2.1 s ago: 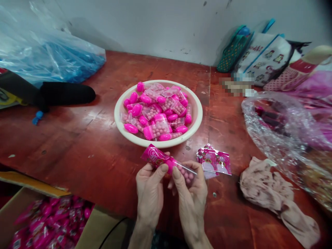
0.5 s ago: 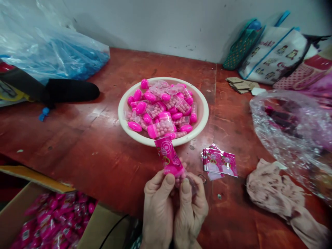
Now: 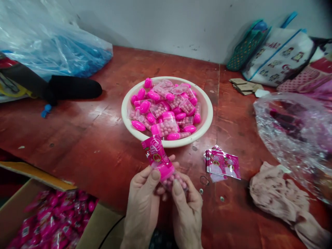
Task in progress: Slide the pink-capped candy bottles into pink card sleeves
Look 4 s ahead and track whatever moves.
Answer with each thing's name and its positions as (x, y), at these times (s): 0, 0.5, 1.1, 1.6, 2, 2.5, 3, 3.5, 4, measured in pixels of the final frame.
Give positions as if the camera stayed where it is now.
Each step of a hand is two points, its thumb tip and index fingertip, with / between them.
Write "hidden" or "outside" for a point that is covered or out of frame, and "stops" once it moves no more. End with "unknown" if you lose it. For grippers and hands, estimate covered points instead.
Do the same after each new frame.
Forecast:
pink-capped candy bottle: (171, 178) (177, 180) (188, 188) (178, 182) (175, 178) (173, 179) (179, 186) (180, 184) (180, 180)
pink printed sleeve: (156, 153) (164, 156) (193, 160) (191, 164) (186, 161) (174, 163) (175, 168) (176, 168) (175, 171)
left hand: (162, 168)/(169, 163) (170, 171)/(173, 163) (195, 188)/(190, 175) (190, 182)/(177, 165) (177, 174)/(171, 163) (167, 166)/(170, 170) (180, 177)/(186, 176) (177, 176)/(185, 174) (177, 174)/(183, 172)
right hand: (176, 182)/(171, 178) (175, 185)/(173, 179) (192, 168)/(187, 169) (191, 166)/(185, 168) (179, 171)/(175, 170) (171, 188)/(178, 173) (177, 196)/(174, 195) (180, 192)/(176, 191) (180, 187)/(176, 191)

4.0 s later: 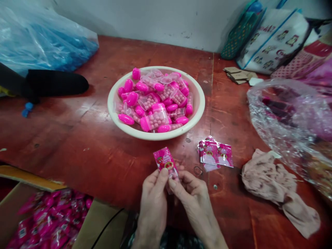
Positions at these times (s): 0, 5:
left hand: (167, 166)/(174, 163) (164, 204)/(172, 196)

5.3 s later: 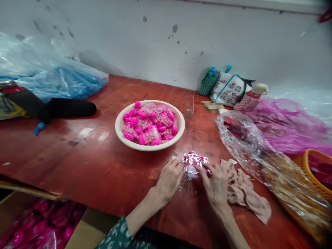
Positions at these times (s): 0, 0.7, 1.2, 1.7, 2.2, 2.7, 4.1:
pink printed sleeve: (200, 163) (195, 159) (178, 167) (164, 176) (151, 177) (139, 179) (127, 176)
left hand: (184, 171)/(184, 174) (187, 168)/(187, 165) (186, 168)/(186, 171) (171, 173)/(171, 175) (160, 177)/(152, 173) (151, 177)/(144, 180) (139, 179)/(141, 181)
right hand: (201, 167)/(201, 166) (202, 164)/(202, 163) (186, 175)/(187, 174) (177, 178)/(176, 185) (168, 180)/(166, 189) (161, 176)/(158, 186) (150, 180)/(150, 188)

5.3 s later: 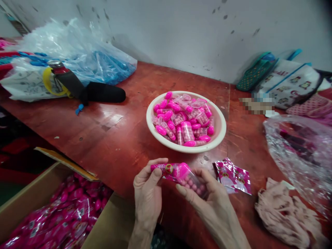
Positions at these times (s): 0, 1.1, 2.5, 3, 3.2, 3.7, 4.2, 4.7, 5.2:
pink printed sleeve: hidden hidden (226, 174) (226, 174) (226, 174) (226, 174) (227, 171) (215, 182) (194, 180)
left hand: (160, 168)/(161, 164) (175, 171)/(177, 164) unknown
right hand: (180, 186)/(183, 174) (183, 188)/(186, 174) (182, 199)/(188, 203) unknown

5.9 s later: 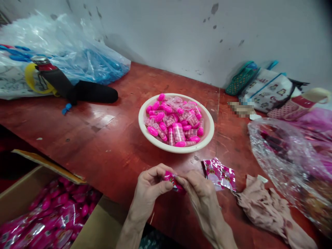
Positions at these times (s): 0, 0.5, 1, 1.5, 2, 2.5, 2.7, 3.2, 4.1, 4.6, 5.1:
pink printed sleeve: (174, 182) (152, 171) (150, 170) (156, 171) (154, 167) (157, 170) (160, 166) (163, 165) (164, 165) (167, 166) (164, 168)
pink-capped candy bottle: (178, 133) (178, 132) (174, 171) (179, 179) (173, 179) (177, 180) (177, 178) (175, 182) (174, 180) (174, 181) (172, 181)
left hand: (173, 183)/(169, 182) (141, 167)/(136, 169) (139, 169)/(134, 171) (149, 169)/(147, 166) (159, 167)/(162, 162) (164, 170)/(169, 162) (165, 169)/(170, 162) (170, 170)/(174, 166) (171, 170)/(177, 169) (169, 170)/(174, 167) (168, 174)/(172, 169)
right hand: (180, 179)/(177, 187) (178, 131)/(181, 137) (174, 172)/(174, 172) (176, 184)/(174, 175) (175, 185)/(173, 173) (176, 185)/(174, 177) (179, 184)/(178, 172) (174, 188)/(177, 180) (174, 186)/(172, 184) (176, 183)/(175, 183) (173, 187)/(173, 184)

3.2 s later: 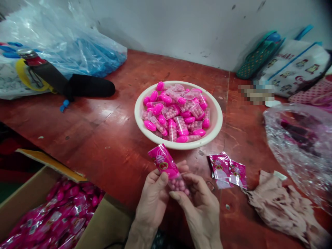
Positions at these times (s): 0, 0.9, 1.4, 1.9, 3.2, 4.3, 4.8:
pink printed sleeve: (164, 161) (165, 162) (169, 162) (165, 164) (155, 168) (156, 173) (146, 177)
pink-capped candy bottle: (176, 181) (175, 179) (176, 180) (173, 179) (162, 184) (161, 181) (154, 184)
left hand: (169, 170)/(174, 165) (171, 169)/(178, 168) (169, 169)/(174, 165) (168, 173)/(172, 168) (155, 170)/(164, 166) (157, 172)/(168, 168) (153, 179)/(160, 174)
right hand: (174, 189)/(178, 179) (174, 186)/(173, 184) (177, 184)/(176, 182) (174, 187)/(174, 184) (167, 192)/(164, 182) (162, 187)/(162, 186) (151, 191)/(154, 193)

